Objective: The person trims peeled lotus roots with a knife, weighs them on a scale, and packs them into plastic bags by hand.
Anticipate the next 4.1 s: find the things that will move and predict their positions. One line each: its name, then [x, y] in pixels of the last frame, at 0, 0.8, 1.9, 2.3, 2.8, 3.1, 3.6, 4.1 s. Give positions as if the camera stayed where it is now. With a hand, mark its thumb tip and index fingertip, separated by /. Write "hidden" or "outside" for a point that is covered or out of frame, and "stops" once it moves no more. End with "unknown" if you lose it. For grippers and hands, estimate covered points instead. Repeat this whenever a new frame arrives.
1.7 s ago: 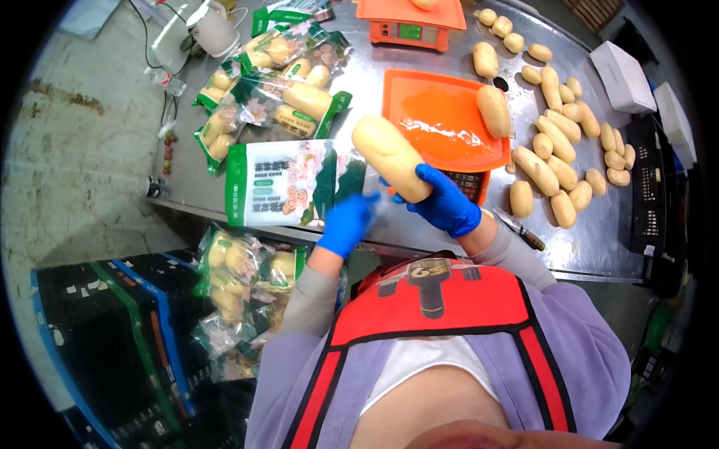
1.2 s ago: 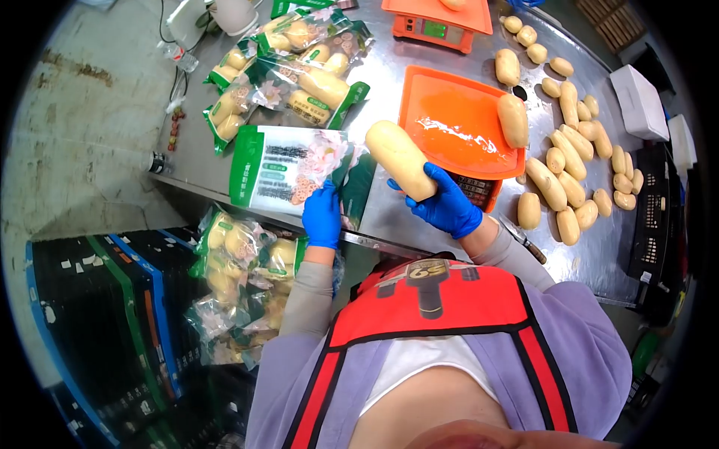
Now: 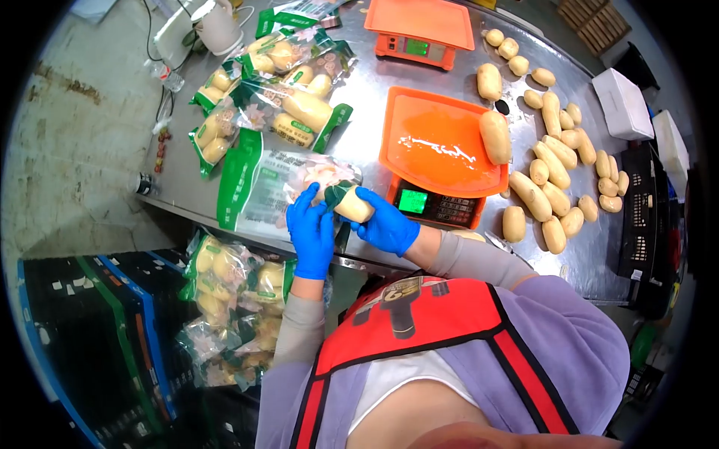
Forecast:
long peeled lotus root: [337, 196] [298, 198] [310, 196] [299, 186] stops
thick peeled lotus root: [495, 137] [495, 137] [495, 137] [495, 137] [495, 137] [494, 138] [432, 173] [403, 234]
green and clear plastic bag: [290, 186] [281, 198] [303, 200] [303, 200] [301, 197] [306, 201] [300, 205] [300, 205]
left hand: [331, 214]/[327, 205] [350, 221]/[345, 209] [329, 225]/[334, 232] [339, 235]/[341, 241] [278, 212]/[288, 212] [259, 217]/[269, 214] [424, 229]/[409, 176] [375, 228]/[368, 207]
right hand: [354, 200]/[342, 196] [328, 205]/[319, 200] [341, 186]/[319, 190] [332, 195]/[322, 200] [345, 218]/[344, 216] [478, 155]/[496, 129] [460, 185]/[440, 150] [422, 261]/[411, 218]

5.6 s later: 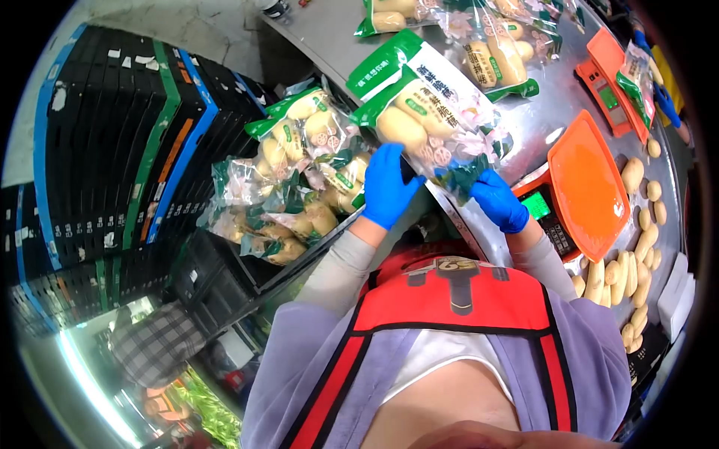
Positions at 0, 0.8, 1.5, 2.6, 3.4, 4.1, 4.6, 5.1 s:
long peeled lotus root: [427, 110] [299, 177] hidden hidden hidden hidden hidden hidden
thick peeled lotus root: [402, 130] [280, 204] hidden hidden hidden hidden hidden hidden
green and clear plastic bag: [425, 132] [280, 183] [297, 190] hidden hidden hidden hidden hidden
large peeled lotus root: [645, 292] [645, 292] [645, 292] [640, 289] [637, 310] [592, 276] [586, 287] [583, 295]
wooden-handled knife: [552, 315] [552, 315] [552, 315] [552, 315] [552, 315] [554, 314] [593, 347] [613, 342]
left hand: [421, 174]/[405, 152] [251, 180]/[252, 178] [294, 173]/[286, 164] [433, 138]/[414, 112] [596, 199]/[599, 175] [606, 264]/[597, 283] [590, 302]/[590, 282] [579, 319]/[591, 290]
right hand: [462, 186]/[448, 175] [462, 168]/[449, 146] [530, 235]/[528, 213] [632, 296]/[642, 307] [627, 327]/[647, 318] [535, 324]/[550, 318] [567, 347]/[578, 334] [588, 333]/[602, 330]

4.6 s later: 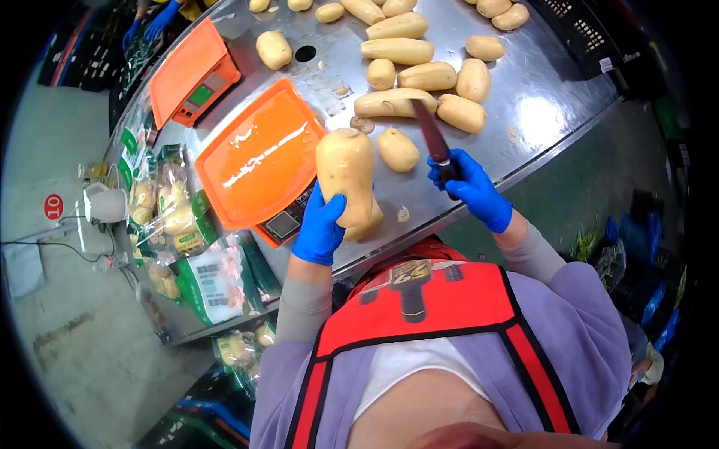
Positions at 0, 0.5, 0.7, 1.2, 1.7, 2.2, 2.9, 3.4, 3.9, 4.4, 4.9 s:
large peeled lotus root: [346, 175] [356, 180] [357, 180] [352, 159] [343, 142] [298, 137] [240, 162] stops
wooden-handled knife: [438, 149] [378, 168] [380, 174] [436, 132] [427, 143] [421, 190] [411, 186] stops
short peeled lotus root: [381, 74] [381, 74] [381, 74] [381, 74] [381, 74] [381, 74] [381, 74] [381, 74] [381, 74] [373, 71] [268, 130]
stubby oval lotus root: [398, 149] [398, 149] [398, 149] [398, 149] [398, 149] [398, 149] [394, 149] [390, 151] [378, 146] stops
left hand: [342, 195]/[346, 163] [365, 212]/[350, 166] [367, 219]/[353, 168] [364, 194]/[344, 146] [317, 145]/[350, 133] [285, 142]/[289, 132] [255, 169]/[215, 159] [239, 223]/[226, 212] [226, 254]/[209, 253] [247, 269]/[230, 270] [246, 268]/[228, 270]
right hand: [447, 183]/[434, 158] [411, 166]/[400, 148] [414, 165]/[400, 149] [437, 152]/[438, 143] [419, 170]/[414, 161] [436, 197]/[434, 184] [407, 172]/[411, 141] [391, 169]/[404, 134] [403, 111]/[409, 88] [379, 69]/[379, 64] [282, 154]/[272, 114]

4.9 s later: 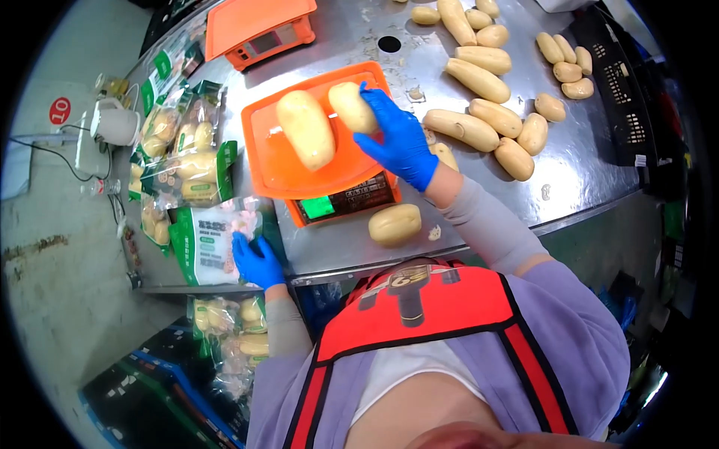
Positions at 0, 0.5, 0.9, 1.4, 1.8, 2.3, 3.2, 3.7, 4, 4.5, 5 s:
short peeled lotus root: [353, 108] [346, 112] [345, 101] [466, 99] [460, 90] stops
stubby oval lotus root: [444, 156] [444, 156] [444, 156] [444, 156] [444, 156] [444, 156] [444, 156] [444, 156] [444, 156] [444, 156] [485, 162]
medium peeled lotus root: [532, 134] [532, 134] [532, 134] [532, 134] [532, 134] [528, 115] [524, 96] stops
right hand: [360, 138]/[364, 93] [395, 116]/[407, 81] [358, 121]/[348, 87] [459, 114]/[473, 87] [480, 109]/[496, 89] [523, 121]/[542, 109] [437, 154]/[433, 129] [392, 109]/[393, 83] [404, 175]/[397, 156] [457, 128]/[451, 122] [474, 184]/[475, 158]

